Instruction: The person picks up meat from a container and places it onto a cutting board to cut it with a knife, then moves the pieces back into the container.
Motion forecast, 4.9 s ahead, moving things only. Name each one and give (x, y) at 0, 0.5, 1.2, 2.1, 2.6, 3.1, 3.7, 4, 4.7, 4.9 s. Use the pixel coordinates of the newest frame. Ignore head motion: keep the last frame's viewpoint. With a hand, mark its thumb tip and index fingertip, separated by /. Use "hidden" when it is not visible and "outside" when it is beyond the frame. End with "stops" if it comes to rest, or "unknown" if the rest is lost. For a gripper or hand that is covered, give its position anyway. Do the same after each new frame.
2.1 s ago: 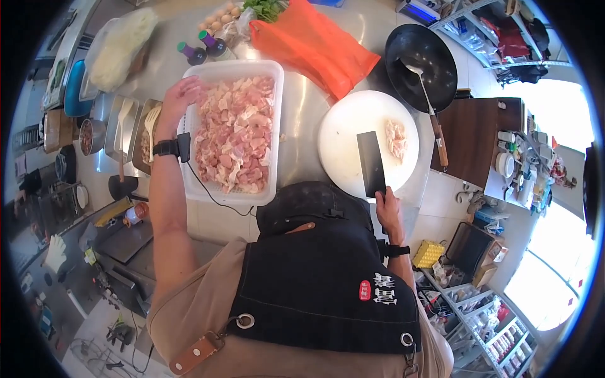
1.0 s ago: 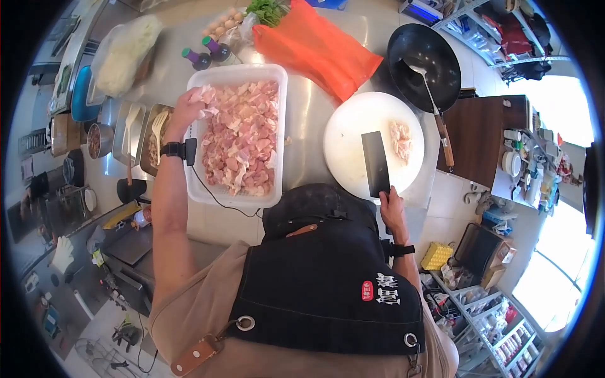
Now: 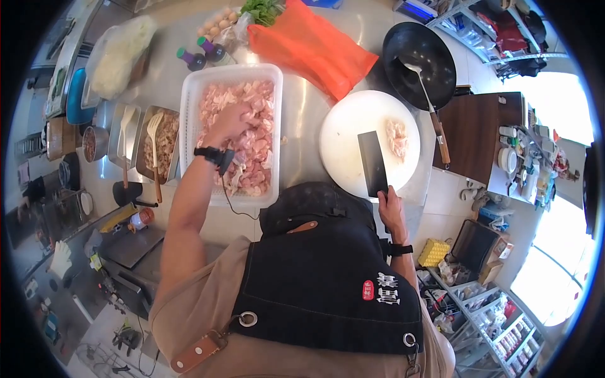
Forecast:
handful of raw meat pieces: (250, 115) (206, 115) hidden (202, 105) (231, 124) (232, 130) (233, 138) (234, 142) (185, 154) (193, 157)
left hand: (250, 123)/(247, 112) (199, 103)/(209, 94) (237, 113)/(234, 98) (205, 112)/(207, 93) (232, 126)/(232, 116) (200, 110)/(207, 114) (250, 137)/(242, 121) (237, 147)/(238, 131) (190, 157)/(188, 143) (199, 160)/(197, 142)

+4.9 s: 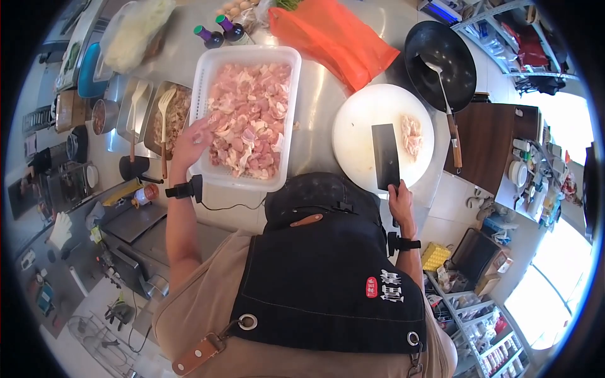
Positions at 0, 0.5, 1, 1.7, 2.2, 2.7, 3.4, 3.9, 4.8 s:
handful of raw meat pieces: (203, 134) (222, 141) (219, 142) (213, 142) (213, 138) (216, 138) (221, 137) (232, 156) (207, 127)
left hand: (208, 137)/(208, 119) (224, 143)/(225, 135) (233, 149)/(226, 126) (206, 149)/(208, 133) (208, 147)/(209, 130) (268, 139)/(274, 123) (216, 150)/(219, 138) (239, 164)/(233, 148) (215, 129)/(214, 116)

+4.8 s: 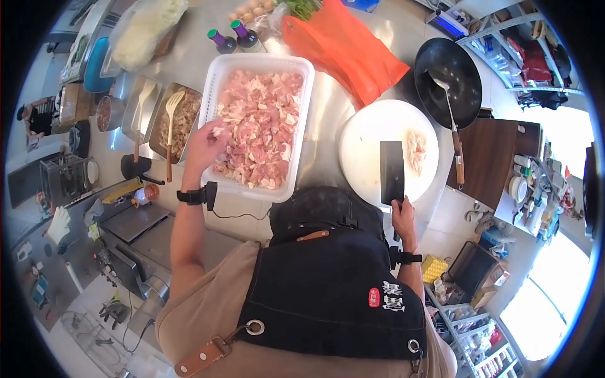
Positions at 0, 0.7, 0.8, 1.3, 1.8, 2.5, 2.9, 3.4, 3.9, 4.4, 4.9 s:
handful of raw meat pieces: (216, 134) (283, 106) (271, 125) (247, 104) (245, 102) (241, 100) (258, 107) (239, 120) (250, 110) (257, 99) (263, 88)
left hand: (224, 137)/(224, 123) (276, 118)/(283, 107) (268, 136)/(273, 125) (256, 114)/(258, 100) (288, 128)/(289, 105) (244, 107)/(245, 88) (258, 118)/(259, 102) (244, 123)/(250, 113) (250, 109)/(254, 85) (248, 106)/(251, 97) (273, 97)/(268, 69)

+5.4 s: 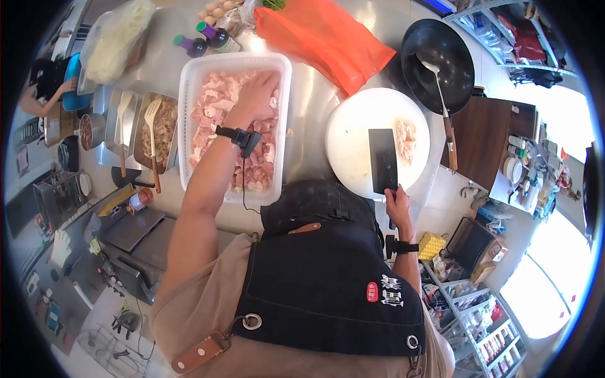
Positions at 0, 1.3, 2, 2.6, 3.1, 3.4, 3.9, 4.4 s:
handful of raw meat pieces: hidden (240, 120) (222, 118) (205, 116) (251, 111) (228, 101) (224, 110) (228, 89)
left hand: (273, 103)/(282, 75) (241, 127)/(248, 117) (249, 131)/(248, 121) (208, 111)/(210, 101) (244, 110)/(250, 96) (224, 99)/(228, 83) (216, 109)/(228, 74) (227, 90)/(224, 74)

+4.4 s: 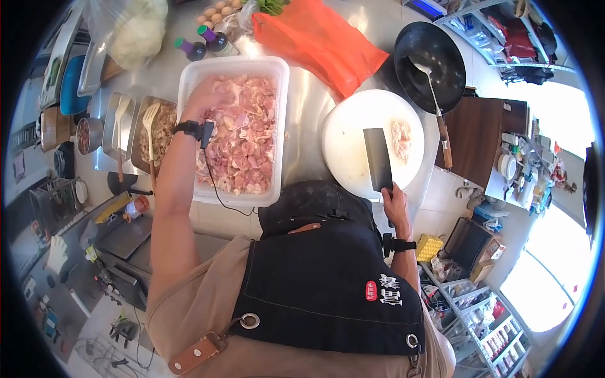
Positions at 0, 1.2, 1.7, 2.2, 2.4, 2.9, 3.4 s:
steel cleaver: (378, 161) (384, 151) (418, 159) (420, 163) (421, 159) (410, 149) (411, 147)
left hand: (226, 93)/(223, 77) (242, 115)/(240, 95) (300, 154)/(296, 137) (291, 142)/(283, 133) (300, 139)/(296, 138) (386, 162)/(389, 136) (376, 160)/(376, 126)
right hand: (385, 189)/(387, 186) (394, 188)/(397, 179) (418, 185)/(414, 191) (419, 185)/(418, 190) (419, 182)/(417, 188) (409, 171)/(412, 173) (411, 170)/(413, 172)

